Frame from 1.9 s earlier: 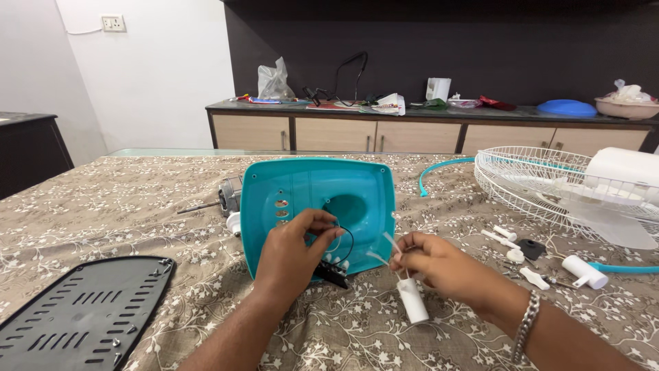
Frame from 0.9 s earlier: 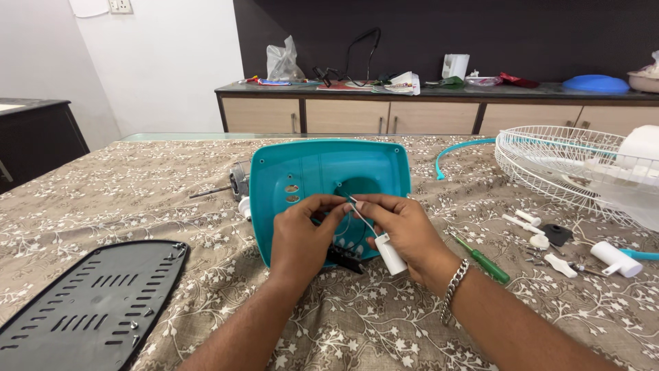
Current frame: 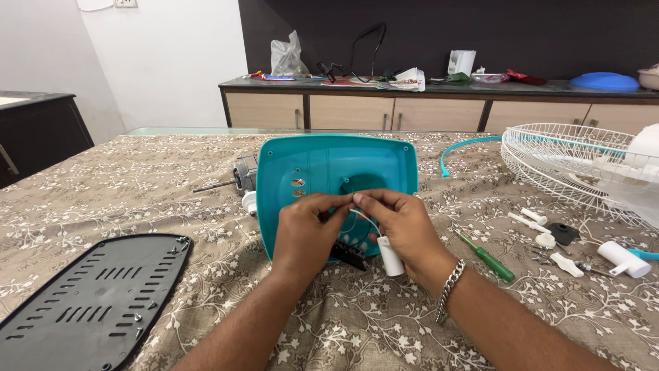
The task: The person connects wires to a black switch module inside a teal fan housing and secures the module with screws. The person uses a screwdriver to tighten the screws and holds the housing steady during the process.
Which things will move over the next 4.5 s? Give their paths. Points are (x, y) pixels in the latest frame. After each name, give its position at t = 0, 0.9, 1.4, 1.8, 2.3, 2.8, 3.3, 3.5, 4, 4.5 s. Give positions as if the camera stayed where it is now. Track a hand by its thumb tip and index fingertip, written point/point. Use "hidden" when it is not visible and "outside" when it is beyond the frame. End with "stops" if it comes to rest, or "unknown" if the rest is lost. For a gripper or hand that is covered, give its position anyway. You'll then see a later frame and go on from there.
white cylindrical capacitor with leads: (390, 257) (395, 259) (394, 259) (394, 259) (389, 265) (385, 271) (386, 260) (385, 256) (384, 249) (384, 250)
left hand: (348, 206)/(349, 195) (342, 201)/(346, 181) (347, 198)/(354, 189) (356, 194)/(358, 190) (345, 197)/(336, 199) (341, 201)/(338, 211) (347, 206)/(348, 198) (346, 202)/(344, 199) (337, 195)/(332, 186) (343, 198)/(348, 195)

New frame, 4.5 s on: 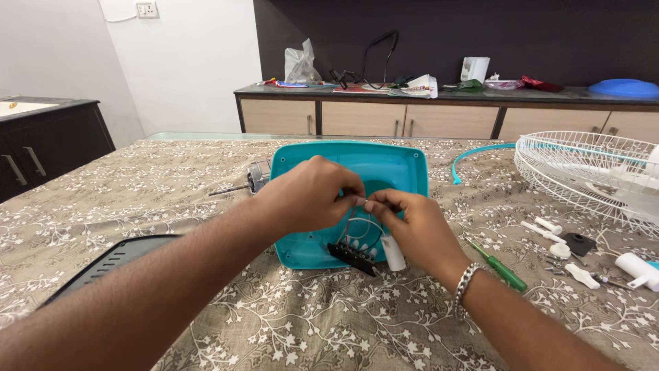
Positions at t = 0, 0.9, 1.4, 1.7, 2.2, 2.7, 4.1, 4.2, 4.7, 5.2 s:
thin fan wires: (358, 217) (359, 216) (360, 219) (360, 219) (360, 218) (361, 218) (367, 219) (367, 220) (368, 218) (375, 218)
left hand: (353, 202)/(359, 199) (356, 200)/(362, 197) (359, 205)/(363, 196) (352, 208)/(359, 202) (355, 202)/(356, 182) (359, 200)/(360, 194) (364, 210)/(360, 208) (358, 215)/(352, 203) (358, 233)/(349, 220) (373, 210)/(368, 206)
right hand: (370, 208)/(370, 206) (375, 200)/(375, 199) (372, 203)/(369, 202) (373, 213)/(372, 206) (376, 205)/(378, 198) (370, 205)/(373, 202) (377, 226)/(384, 210) (379, 227)/(382, 212) (387, 217)/(390, 207) (393, 215)/(390, 201)

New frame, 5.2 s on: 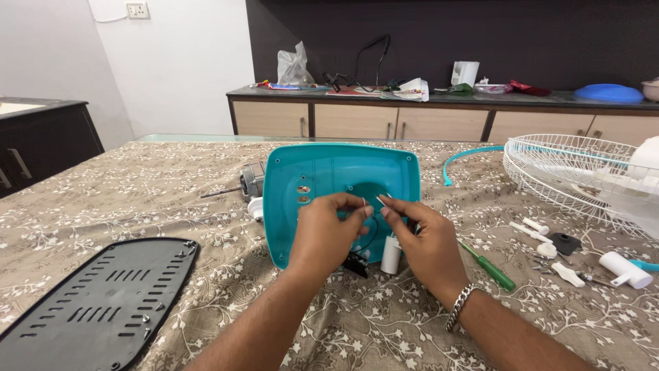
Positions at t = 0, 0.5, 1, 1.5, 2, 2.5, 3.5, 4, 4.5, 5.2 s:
right hand: (386, 215)/(384, 201) (384, 216)/(382, 204) (379, 218)/(378, 208) (375, 219)/(375, 208) (378, 215)/(377, 208) (374, 216)/(376, 210) (371, 218)/(370, 211) (375, 212)/(374, 210) (372, 214)/(369, 217) (375, 216)/(370, 218)

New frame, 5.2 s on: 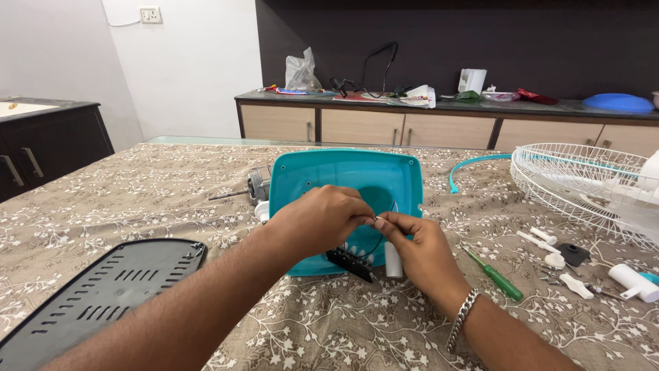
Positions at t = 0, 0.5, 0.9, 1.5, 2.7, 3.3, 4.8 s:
left hand: (366, 220)/(369, 221) (368, 212)/(372, 207) (363, 209)/(360, 196) (364, 216)/(374, 201) (361, 226)/(367, 223) (363, 214)/(367, 211) (375, 232)/(373, 246)
right hand: (379, 223)/(374, 225) (377, 226)/(371, 226) (375, 226)/(367, 224) (379, 223)/(369, 223) (375, 229)/(372, 236) (375, 227)/(378, 223) (392, 229)/(382, 222)

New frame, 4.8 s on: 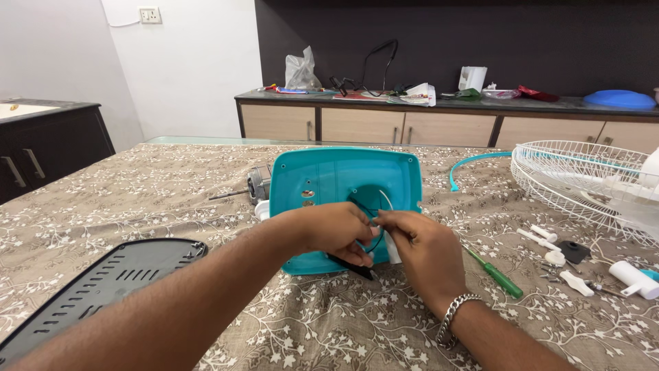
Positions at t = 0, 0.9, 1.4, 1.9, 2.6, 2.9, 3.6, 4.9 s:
white cylindrical capacitor with leads: (393, 248) (383, 243) (386, 239) (384, 240) (380, 240) hidden hidden (382, 247)
black switch module: (354, 267) (354, 267) (354, 267) (354, 267) (354, 267) (347, 263) (358, 254) (352, 267)
thin fan wires: (374, 227) (374, 224) (374, 223) (368, 223) (361, 218) (361, 218) (361, 218) (377, 217)
left hand: (374, 229)/(372, 243) (370, 229)/(362, 240) (365, 228)/(362, 237) (362, 229)/(364, 243) (324, 225)/(315, 221) (263, 199)/(241, 187) (288, 217)/(285, 203) (379, 233)/(359, 209)
right hand: (391, 225)/(381, 218) (388, 231)/(387, 221) (399, 229)/(399, 210) (375, 238)/(369, 225) (391, 227)/(393, 211) (361, 248)/(366, 248) (353, 256)/(365, 238) (381, 228)/(397, 222)

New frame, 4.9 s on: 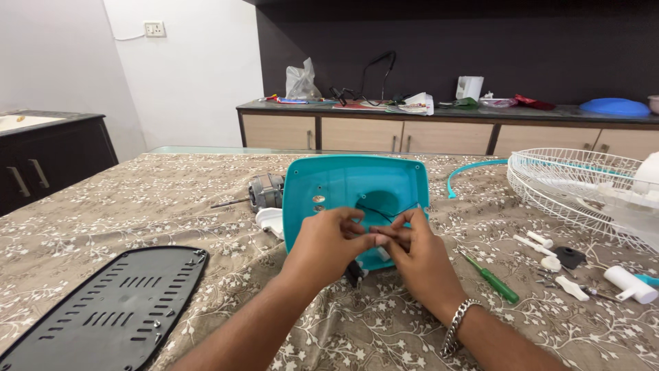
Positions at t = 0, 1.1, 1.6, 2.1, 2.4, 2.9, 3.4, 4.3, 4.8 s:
green-handled screwdriver: (493, 279) (493, 279) (493, 279) (493, 279) (494, 284) (442, 200) (376, 223) hidden hidden
left hand: (380, 240)/(360, 216) (371, 232)/(367, 232) (352, 198)/(359, 215) (372, 221)/(371, 223) (375, 224)/(376, 221) (369, 221)/(369, 215) (364, 221)/(366, 215) (365, 225)/(367, 219) (368, 227)/(368, 220)
right hand: (382, 234)/(397, 229) (381, 237)/(399, 232) (384, 232)/(401, 226) (444, 206)/(462, 211) (464, 278)/(488, 274) (438, 181)/(425, 185) (386, 226)/(377, 243) (377, 233)/(372, 251) (375, 230)/(372, 246)

